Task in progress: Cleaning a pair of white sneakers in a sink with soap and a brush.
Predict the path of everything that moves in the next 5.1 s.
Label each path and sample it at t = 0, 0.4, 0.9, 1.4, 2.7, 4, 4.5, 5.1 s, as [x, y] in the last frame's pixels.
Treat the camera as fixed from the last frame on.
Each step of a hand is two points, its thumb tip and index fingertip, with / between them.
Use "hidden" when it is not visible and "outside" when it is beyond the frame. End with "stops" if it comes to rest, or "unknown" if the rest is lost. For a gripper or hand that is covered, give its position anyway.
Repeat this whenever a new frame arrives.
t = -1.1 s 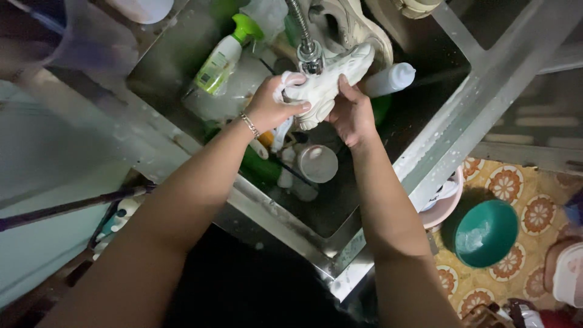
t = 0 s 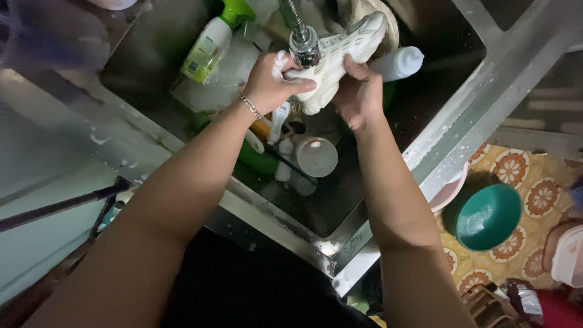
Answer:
left hand: [314, 89]/[306, 74] [327, 71]/[313, 67] [320, 47]/[313, 46] [333, 53]/[312, 55] [304, 61]/[283, 69] [299, 50]/[299, 52] [302, 61]/[300, 58] [296, 71]/[302, 61]
right hand: [348, 57]/[334, 43] [343, 58]/[336, 40] [341, 52]/[342, 33] [340, 55]/[335, 39] [332, 40]/[316, 40] [315, 53]/[313, 48] [332, 29]/[332, 30] [354, 22]/[362, 18]

